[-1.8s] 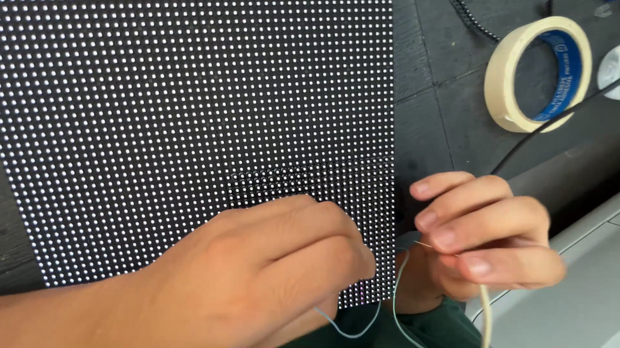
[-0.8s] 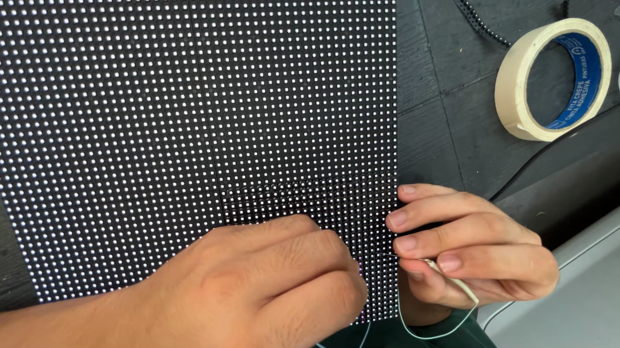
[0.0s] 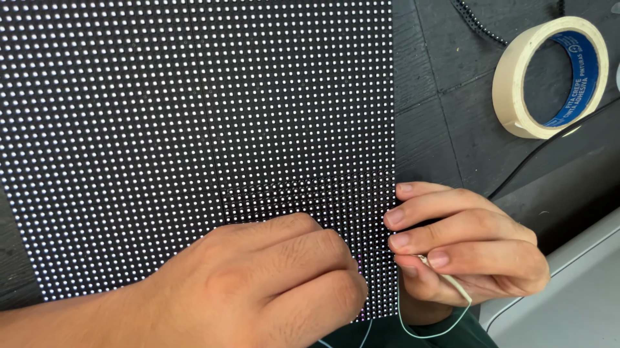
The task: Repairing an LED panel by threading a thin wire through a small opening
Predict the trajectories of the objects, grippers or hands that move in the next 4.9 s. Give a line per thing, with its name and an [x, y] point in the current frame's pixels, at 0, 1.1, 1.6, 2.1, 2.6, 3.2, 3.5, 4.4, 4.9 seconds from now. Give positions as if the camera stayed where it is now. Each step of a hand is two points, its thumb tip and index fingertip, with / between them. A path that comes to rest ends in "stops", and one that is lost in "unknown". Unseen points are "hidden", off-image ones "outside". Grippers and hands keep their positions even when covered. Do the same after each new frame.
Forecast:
needle probe with cream sleeve and pale green wire: [459, 288] [459, 299] [459, 304] [460, 301] [474, 298] [495, 293] [491, 294] [484, 284] [478, 282]
needle probe with cream sleeve and light blue wire: [363, 338] outside outside outside outside [356, 299] [327, 324] [418, 344] outside
left hand: [343, 276]/[340, 299] [345, 296]/[344, 307] [352, 296]/[348, 308] [353, 287]/[341, 313] [364, 285]/[347, 311] [378, 289]/[407, 243] [362, 305]/[384, 266] [372, 286]/[365, 321] [348, 274]/[341, 319]
right hand: [405, 261]/[435, 262] [398, 266]/[432, 268] [393, 276]/[424, 273] [399, 274]/[428, 272] [421, 266]/[448, 263] [436, 248]/[468, 247] [435, 252]/[466, 251] [430, 252]/[458, 246] [428, 253]/[458, 242]

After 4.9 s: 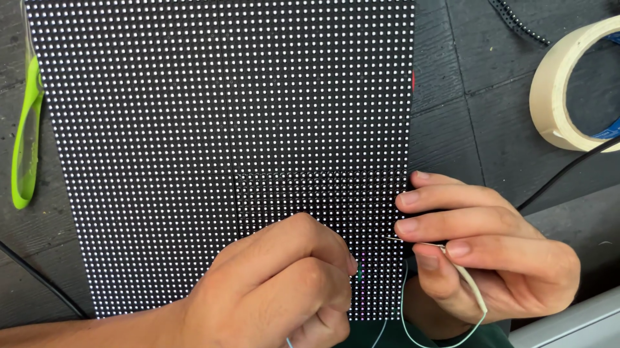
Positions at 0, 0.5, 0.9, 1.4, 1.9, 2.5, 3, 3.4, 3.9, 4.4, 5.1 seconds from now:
needle probe with cream sleeve and light blue wire: [289, 342] [280, 340] [356, 332] [355, 331] [358, 333] [356, 331] [357, 332] [356, 331] [353, 333] [352, 334] [354, 339]
left hand: [334, 260]/[322, 303] [336, 263]/[315, 305] [343, 269]/[328, 301] [349, 274]/[328, 309] [355, 277]/[335, 311] [355, 276]/[336, 306] [356, 276]/[337, 307] [356, 275]/[338, 305] stops

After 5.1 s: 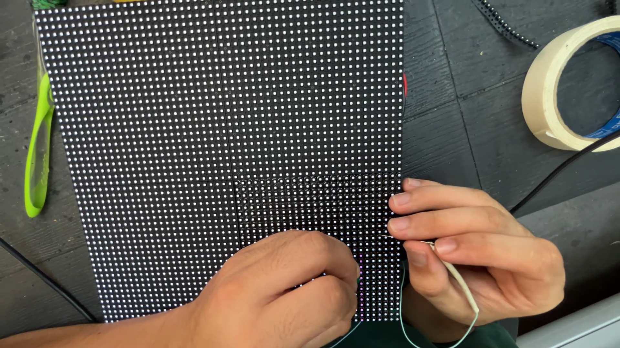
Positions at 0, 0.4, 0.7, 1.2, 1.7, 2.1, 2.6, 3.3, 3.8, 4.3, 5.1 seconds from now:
needle probe with cream sleeve and light blue wire: [345, 335] [346, 336] [345, 336] [342, 341] [339, 342] [338, 342] [336, 343] [338, 344] stops

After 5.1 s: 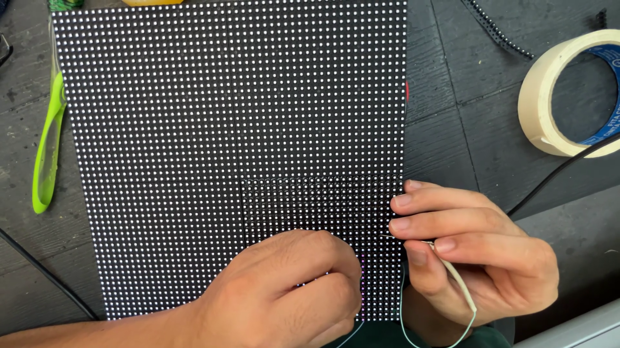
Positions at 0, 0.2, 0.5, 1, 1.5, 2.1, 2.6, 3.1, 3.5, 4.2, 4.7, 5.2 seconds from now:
needle probe with cream sleeve and light blue wire: [350, 336] [348, 337] [347, 337] [336, 341] stops

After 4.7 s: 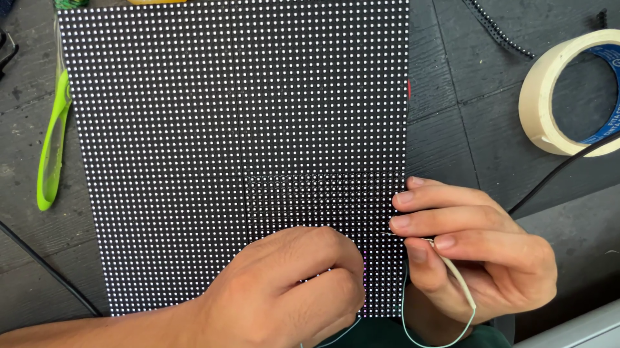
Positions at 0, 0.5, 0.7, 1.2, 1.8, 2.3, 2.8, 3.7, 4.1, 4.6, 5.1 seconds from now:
left hand: [355, 273]/[342, 300] [357, 274]/[344, 301] [354, 273]/[344, 302] [358, 273]/[345, 305] [359, 276]/[345, 304] [363, 275]/[346, 303] [360, 276]/[346, 304] [365, 280]/[350, 304] [363, 278]/[349, 305] [364, 279]/[352, 303] [367, 280]/[356, 304]

